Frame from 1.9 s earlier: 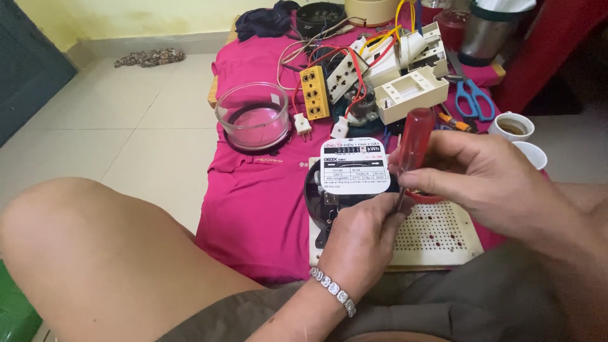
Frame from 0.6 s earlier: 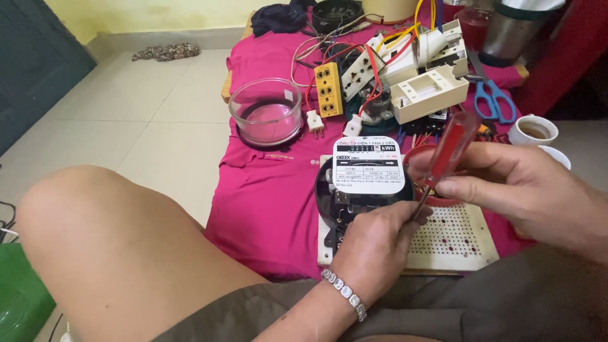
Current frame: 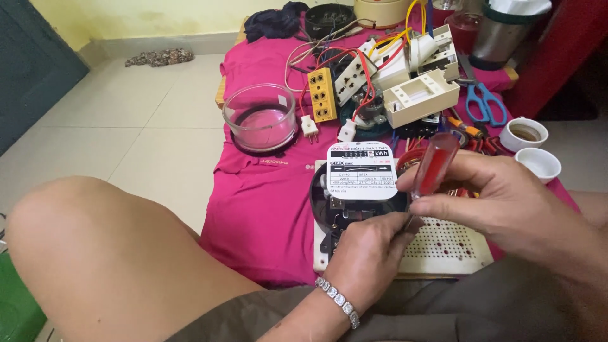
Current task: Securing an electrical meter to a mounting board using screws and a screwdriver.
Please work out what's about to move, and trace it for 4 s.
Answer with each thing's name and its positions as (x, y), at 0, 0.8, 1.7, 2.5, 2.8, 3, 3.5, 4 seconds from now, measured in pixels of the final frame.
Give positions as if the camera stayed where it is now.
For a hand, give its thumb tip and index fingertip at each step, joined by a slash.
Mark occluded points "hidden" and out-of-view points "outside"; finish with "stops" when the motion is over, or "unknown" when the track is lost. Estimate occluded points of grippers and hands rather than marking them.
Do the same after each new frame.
red-handled screwdriver: (423, 188) (430, 192) (432, 194) (435, 194) (432, 190) (433, 194) (428, 189) (419, 188)
left hand: (409, 237)/(414, 225) (409, 240)/(419, 226) (411, 241)/(420, 228) (409, 243)/(416, 228) (409, 243)/(420, 225) (410, 240)/(416, 230) (409, 240)/(418, 225) (414, 226)/(417, 211)
right hand: (422, 211)/(407, 187) (432, 217)/(404, 181) (438, 217)/(412, 187) (421, 218)/(422, 182) (427, 212)/(420, 182) (424, 219)/(413, 185) (436, 206)/(409, 177) (418, 207)/(403, 182)

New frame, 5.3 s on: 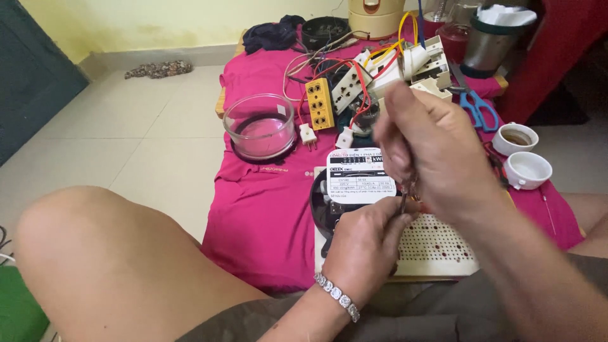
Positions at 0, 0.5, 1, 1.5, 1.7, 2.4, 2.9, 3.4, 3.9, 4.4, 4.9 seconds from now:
red-handled screwdriver: (407, 166) (406, 167) (412, 170) (404, 172) (404, 176) (396, 175) (394, 176) (399, 179) (401, 180) stops
left hand: (404, 222)/(411, 215) (400, 222)/(405, 210) (402, 224)/(407, 214) (398, 226)/(403, 216) (396, 229)/(401, 219) (392, 228)/(400, 218) (391, 230)/(398, 218) (397, 230)/(405, 220) (398, 231)/(410, 219) (397, 235)/(403, 224) (399, 234)/(409, 225)
right hand: (402, 92)/(388, 137) (389, 104)/(391, 149) (381, 117)/(394, 167) (370, 131)/(380, 166) (369, 119)/(368, 156) (358, 133)/(358, 156) (357, 126)/(368, 173) (366, 142)/(356, 172) (369, 145)/(350, 143) (367, 130)/(377, 176) (373, 142)/(367, 174)

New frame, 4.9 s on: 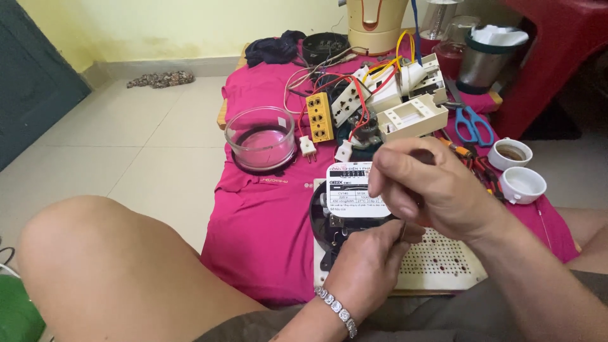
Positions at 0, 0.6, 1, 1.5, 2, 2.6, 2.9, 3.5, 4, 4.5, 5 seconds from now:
red-handled screwdriver: (412, 193) (408, 192) (404, 197) (409, 199) (421, 192) (419, 198) (415, 197) (417, 194) (425, 196) (413, 197) (450, 188)
left hand: (405, 247)/(414, 238) (403, 245)/(413, 239) (401, 249)/(413, 245) (400, 253)/(410, 247) (403, 253)/(407, 241) (408, 249)/(411, 240) (406, 249)/(412, 242) (405, 250)/(413, 241) (392, 261)/(395, 251) (383, 255)/(389, 249) (382, 248)/(376, 243)
right hand: (381, 157)/(375, 188) (376, 159)/(364, 181) (365, 169)/(342, 146) (377, 158)/(356, 157) (386, 146)/(378, 168) (410, 219)/(400, 197) (413, 216)/(397, 195) (407, 215)/(412, 195) (423, 209)/(414, 187) (404, 204)/(416, 191) (443, 174)/(454, 164)

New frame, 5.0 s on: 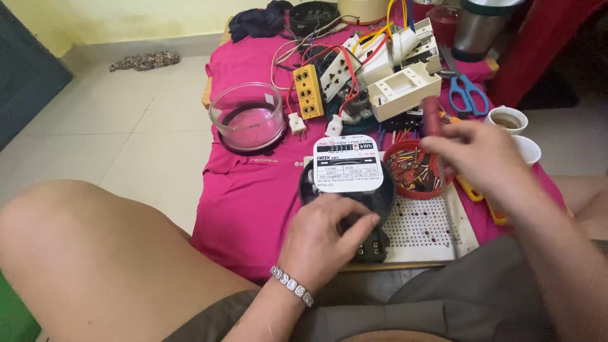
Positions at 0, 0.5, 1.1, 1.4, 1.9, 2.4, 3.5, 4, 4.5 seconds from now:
red-handled screwdriver: (438, 157) (459, 174) (454, 184) stops
left hand: (369, 220)/(363, 216) (320, 179)/(316, 201) (305, 175)/(305, 176) (303, 179)/(304, 179) (299, 181)/(300, 179) (299, 181)/(302, 183) stops
right hand: (432, 143)/(444, 133) (455, 148)/(471, 153) (459, 154)/(465, 154) (449, 154)/(431, 153) (450, 154)/(430, 153) (454, 155)/(435, 148) (472, 173)/(440, 182) (461, 169)/(429, 172) (459, 171)/(430, 184)

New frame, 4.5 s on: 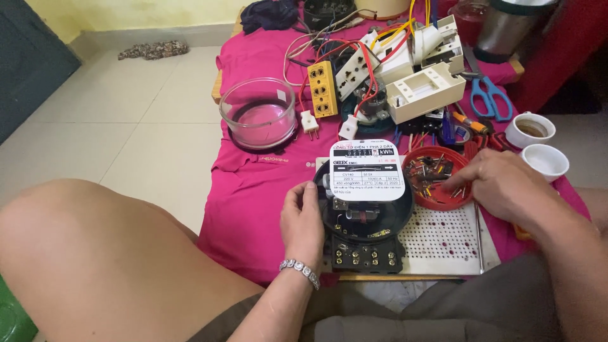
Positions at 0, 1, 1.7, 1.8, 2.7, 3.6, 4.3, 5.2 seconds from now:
small metal screw: hidden hidden (434, 174) (432, 168) (435, 145) (345, 237) (322, 239) (325, 243)
left hand: (310, 187)/(313, 187) (310, 187)/(313, 186) (308, 185)/(313, 187) (308, 185)/(313, 186) (308, 196)/(307, 187) (339, 248)/(348, 226) (314, 243)/(314, 241) (317, 253)/(322, 245)
right hand: (480, 182)/(447, 193) (463, 180)/(442, 182) (443, 174)/(442, 172) (441, 170)/(442, 164) (447, 153)/(436, 144) (353, 247)/(350, 233) (382, 227)/(382, 216) (473, 191)/(498, 206)

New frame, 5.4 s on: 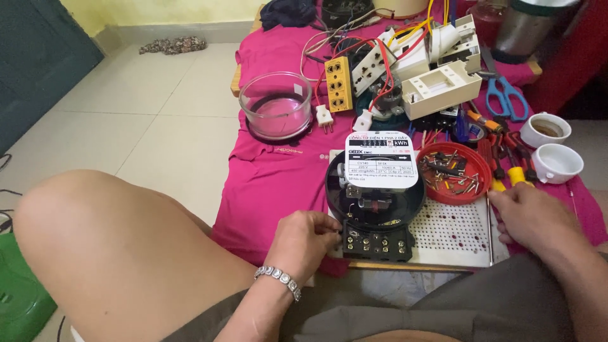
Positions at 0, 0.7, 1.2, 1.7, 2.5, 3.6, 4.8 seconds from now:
red-handled screwdriver: (488, 190) (509, 164) (464, 133) (396, 162) (361, 172) (356, 172) (353, 171)
right hand: (494, 194)/(502, 216) (509, 188)/(506, 194) (425, 182)/(417, 172) (372, 198)/(367, 190) (355, 204)/(357, 196) (347, 204)/(356, 198) (346, 208)/(349, 203)

